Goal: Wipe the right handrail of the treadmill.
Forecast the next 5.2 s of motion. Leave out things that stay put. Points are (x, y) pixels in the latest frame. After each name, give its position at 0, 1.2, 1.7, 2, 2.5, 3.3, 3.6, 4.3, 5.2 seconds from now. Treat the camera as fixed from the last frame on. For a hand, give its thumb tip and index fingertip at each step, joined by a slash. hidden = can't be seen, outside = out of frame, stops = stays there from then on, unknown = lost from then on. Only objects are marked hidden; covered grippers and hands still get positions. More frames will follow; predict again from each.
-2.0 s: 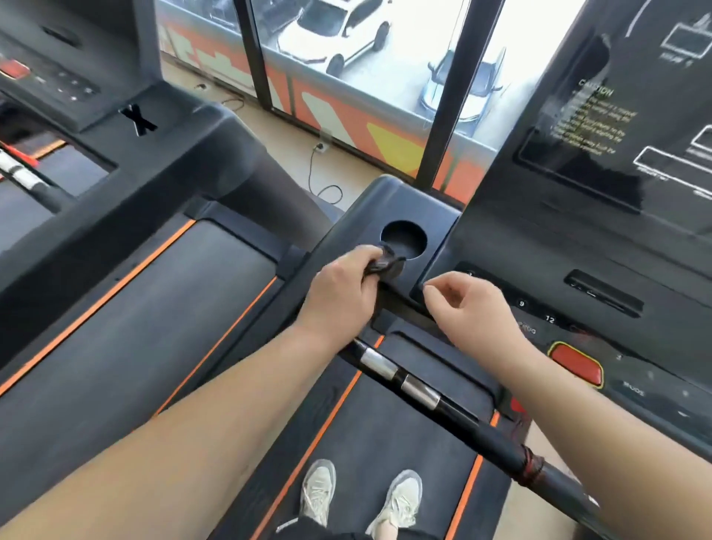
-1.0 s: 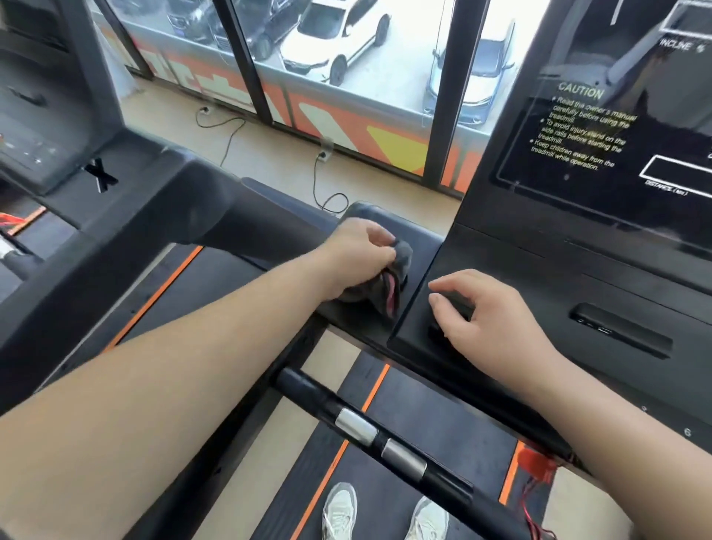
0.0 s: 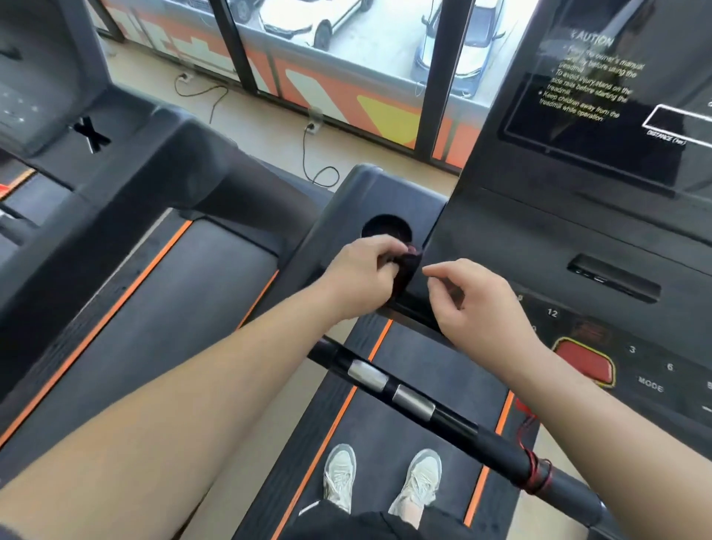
gray and pink towel: (405, 263) (529, 454) (547, 479) (656, 523) outside outside outside outside outside
left hand: (391, 267)/(409, 253) (524, 488)/(529, 473) (549, 527)/(566, 513) outside/(655, 514) outside outside outside outside outside
right hand: (435, 282)/(423, 274) outside outside outside outside outside outside outside outside

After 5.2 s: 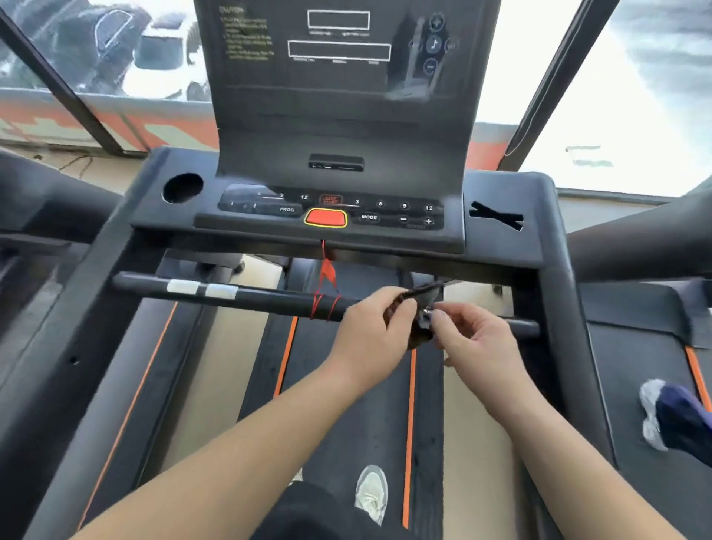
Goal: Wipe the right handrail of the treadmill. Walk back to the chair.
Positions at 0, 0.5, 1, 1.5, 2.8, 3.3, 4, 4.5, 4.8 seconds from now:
gray and pink towel: (418, 310) (315, 385) (158, 509) outside hidden hidden hidden hidden hidden
left hand: (409, 303)/(416, 307) (304, 397)/(319, 380) (145, 514)/(143, 506) outside unknown
right hand: (436, 313)/(430, 308) (326, 376)/(318, 350) (161, 494)/(166, 488) outside unknown

